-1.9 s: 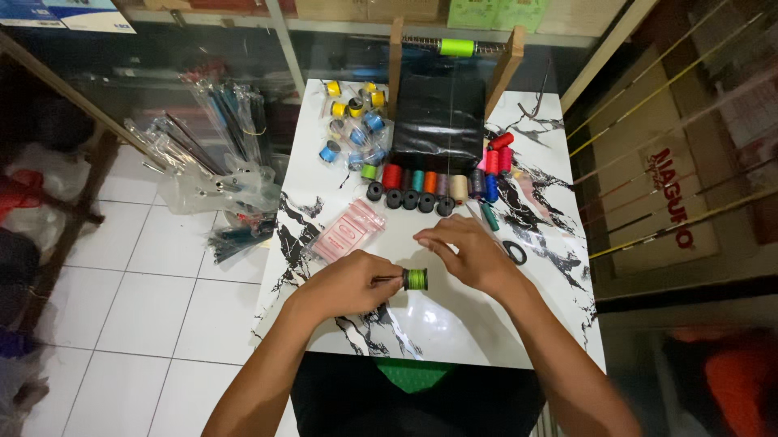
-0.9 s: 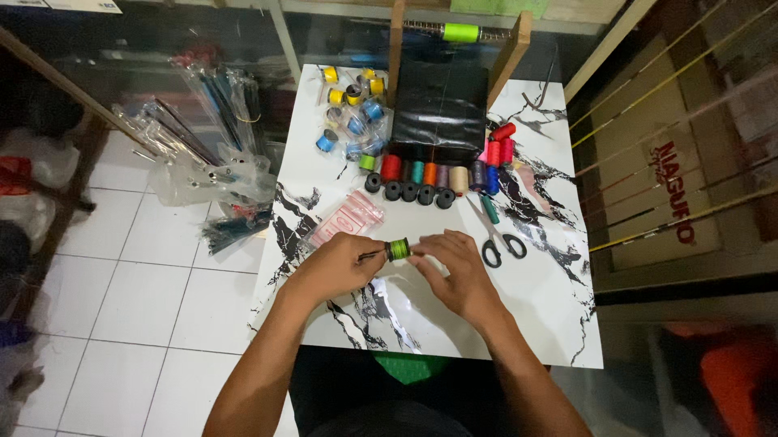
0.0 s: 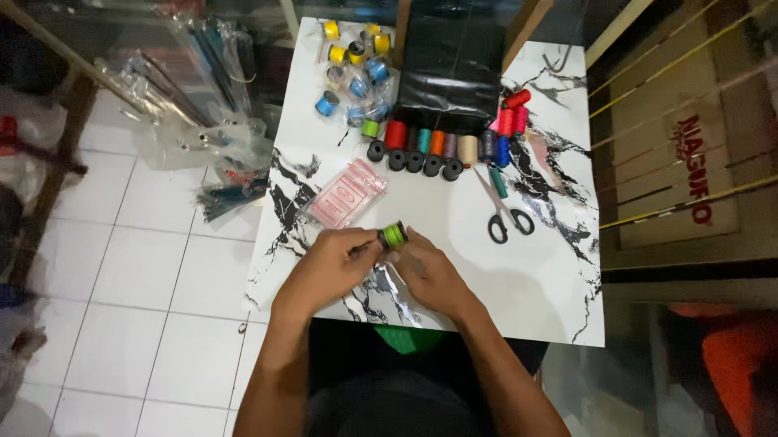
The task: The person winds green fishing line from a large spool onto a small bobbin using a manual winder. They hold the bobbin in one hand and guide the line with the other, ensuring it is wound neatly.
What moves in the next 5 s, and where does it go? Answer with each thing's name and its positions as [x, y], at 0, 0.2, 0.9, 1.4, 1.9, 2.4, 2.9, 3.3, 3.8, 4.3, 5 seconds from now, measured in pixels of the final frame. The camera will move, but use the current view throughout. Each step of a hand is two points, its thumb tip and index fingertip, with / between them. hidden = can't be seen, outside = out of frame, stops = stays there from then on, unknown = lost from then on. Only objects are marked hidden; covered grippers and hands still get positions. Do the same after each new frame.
small black bobbin with green line on a thin stick: [393, 235] [383, 230] [395, 236] [403, 245] [409, 258] [400, 244] [395, 243] [403, 253] [393, 234] [398, 239] [393, 227]
left hand: [375, 248]/[390, 241] [367, 243]/[378, 243] [379, 248]/[390, 243] [385, 255]/[396, 250] [389, 264]/[402, 263] [383, 254]/[391, 250] [374, 253]/[388, 250] [382, 259]/[396, 261] [375, 246]/[388, 241] [380, 249]/[392, 241] [377, 238]/[389, 230]
right hand: [390, 255]/[382, 249] [397, 258]/[387, 255] [405, 255]/[399, 259] [413, 235]/[404, 238] [415, 226]/[408, 227] [413, 256]/[406, 256] [405, 263]/[400, 261] [413, 234]/[411, 241] [411, 265]/[404, 270] [413, 246]/[409, 252] [405, 252]/[401, 258]

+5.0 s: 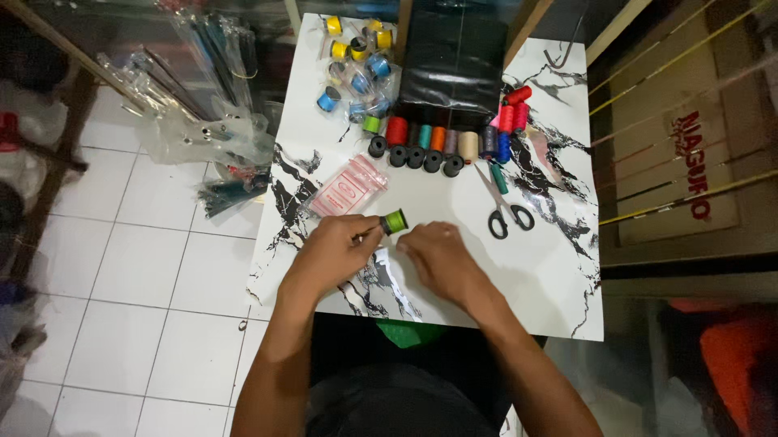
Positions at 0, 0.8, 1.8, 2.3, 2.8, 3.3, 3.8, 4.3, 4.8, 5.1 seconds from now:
small black bobbin with green line on a thin stick: [394, 222] [405, 243] [415, 227] [429, 241] [431, 249] [427, 259] [420, 253] [405, 228] [402, 221] [426, 251]
left hand: [378, 234]/[389, 225] [385, 256]/[390, 251] [399, 238]/[408, 238] [412, 248]/[408, 266] [413, 255]/[409, 271] [409, 262]/[397, 277] [402, 257]/[392, 271] [391, 241]/[397, 249] [386, 230]/[367, 247] [407, 257]/[418, 252]
right hand: [406, 248]/[401, 253] [410, 268]/[408, 273] [417, 252]/[411, 255] [444, 241]/[443, 250] [449, 233]/[435, 230] [437, 224]/[429, 225] [438, 247]/[422, 246] [415, 255]/[411, 259] [409, 264]/[402, 268] [432, 225]/[426, 231]

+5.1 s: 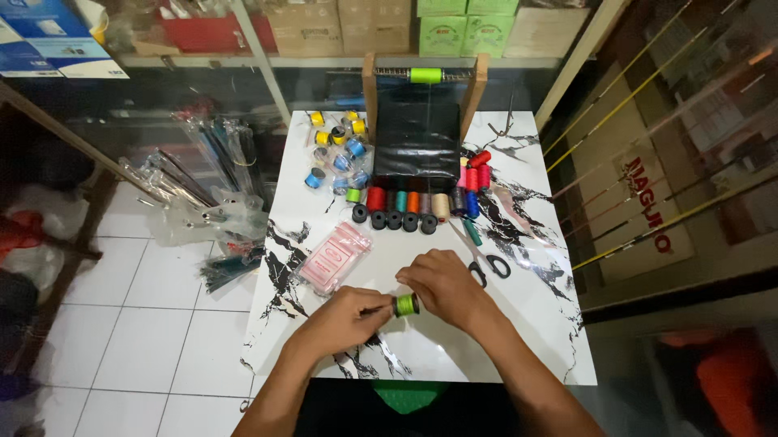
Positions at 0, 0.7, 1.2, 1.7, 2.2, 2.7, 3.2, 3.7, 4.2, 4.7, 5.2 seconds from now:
small black bobbin with green line on a thin stick: [406, 305] [399, 295] [408, 309] [386, 295] [381, 274] [378, 277] [396, 300] [399, 301] [380, 286] [375, 284] [385, 299]
left hand: [389, 312]/[400, 306] [380, 302]/[392, 302] [387, 315]/[395, 320] [370, 303]/[367, 318] [364, 284]/[370, 278] [361, 286]/[368, 279] [375, 310]/[388, 303] [377, 308]/[386, 302] [360, 299]/[369, 294] [353, 293]/[365, 288] [368, 305]/[380, 297]
right hand: [410, 280]/[405, 286] [404, 284]/[400, 290] [403, 278]/[402, 286] [403, 299]/[387, 302] [394, 313]/[386, 312] [391, 303]/[382, 308] [402, 293]/[393, 292] [399, 281]/[394, 283] [388, 310]/[385, 312] [386, 320]/[379, 321] [390, 304]/[396, 311]

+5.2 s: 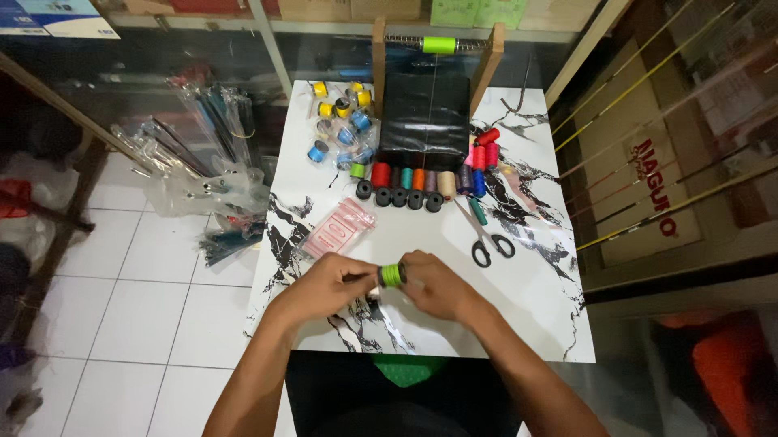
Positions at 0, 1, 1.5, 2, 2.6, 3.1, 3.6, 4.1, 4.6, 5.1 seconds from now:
small black bobbin with green line on a thin stick: [391, 276] [385, 265] [385, 258] [405, 276] [410, 281] [393, 265] [405, 280] [391, 256] [412, 285] [390, 273]
left hand: [374, 281]/[386, 273] [367, 276]/[376, 279] [369, 264]/[378, 259] [384, 284]/[397, 278] [390, 287]/[401, 290] [374, 272]/[384, 269] [385, 286]/[389, 293] [374, 266]/[382, 259] [393, 290]/[403, 289] [376, 280]/[381, 275]
right hand: [396, 281]/[401, 288] [394, 278]/[402, 288] [383, 291]/[385, 296] [403, 255]/[396, 256] [404, 255]/[400, 255] [396, 299]/[393, 302] [399, 262]/[393, 264] [392, 287]/[386, 288] [402, 253]/[394, 254] [401, 274]/[392, 277]

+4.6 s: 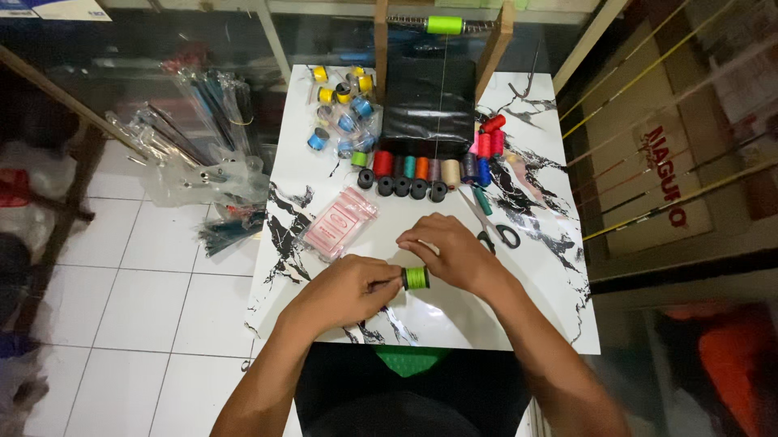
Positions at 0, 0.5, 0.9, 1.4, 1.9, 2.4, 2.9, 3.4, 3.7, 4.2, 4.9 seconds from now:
small black bobbin with green line on a thin stick: [416, 278] [393, 265] [392, 256] [407, 280] [397, 283] [395, 269] [397, 267] [407, 273] [403, 279] [398, 268] [391, 266]
left hand: [396, 283]/[406, 282] [378, 272]/[384, 267] [372, 266]/[382, 259] [384, 285]/[397, 280] [381, 291]/[386, 284] [378, 280]/[388, 273] [381, 278]/[390, 274] [389, 287]/[401, 283] [389, 287]/[396, 284] [384, 281]/[394, 274] [375, 278]/[384, 272]
right hand: [405, 245]/[397, 245] [404, 266]/[395, 269] [403, 269]/[403, 272] [406, 247]/[395, 247] [410, 287]/[402, 289] [410, 292]/[403, 297] [410, 294]/[404, 301] [418, 271]/[413, 276] [419, 293]/[417, 298] [411, 283]/[408, 289] [402, 289]/[404, 296]

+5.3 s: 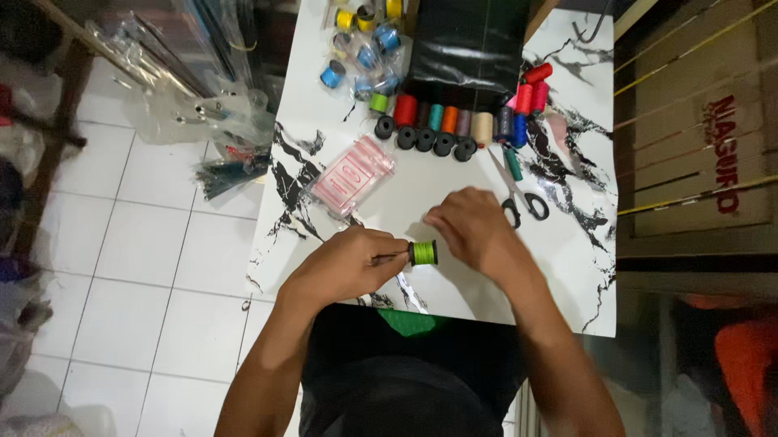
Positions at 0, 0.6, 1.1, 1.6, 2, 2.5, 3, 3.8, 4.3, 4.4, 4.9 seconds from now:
small black bobbin with green line on a thin stick: [423, 252] [424, 256] [428, 251] [412, 229] [412, 209] [427, 246] [426, 250] [412, 220] [420, 246] [422, 242] [409, 232]
left hand: [401, 259]/[417, 253] [405, 264]/[419, 262] [408, 255]/[418, 249] [394, 237]/[401, 233] [391, 219]/[402, 216] [404, 252]/[421, 252] [400, 257]/[413, 254] [385, 234]/[402, 227] [396, 252]/[407, 251] [395, 248]/[409, 246] [389, 238]/[398, 237]
right hand: [429, 220]/[439, 232] [434, 222]/[428, 224] [442, 216]/[432, 217] [426, 238]/[438, 247] [422, 224]/[429, 233] [430, 220]/[436, 228] [425, 218]/[433, 223] [428, 220]/[438, 233] [428, 226]/[438, 234] [428, 220]/[437, 229] [416, 248]/[434, 258]

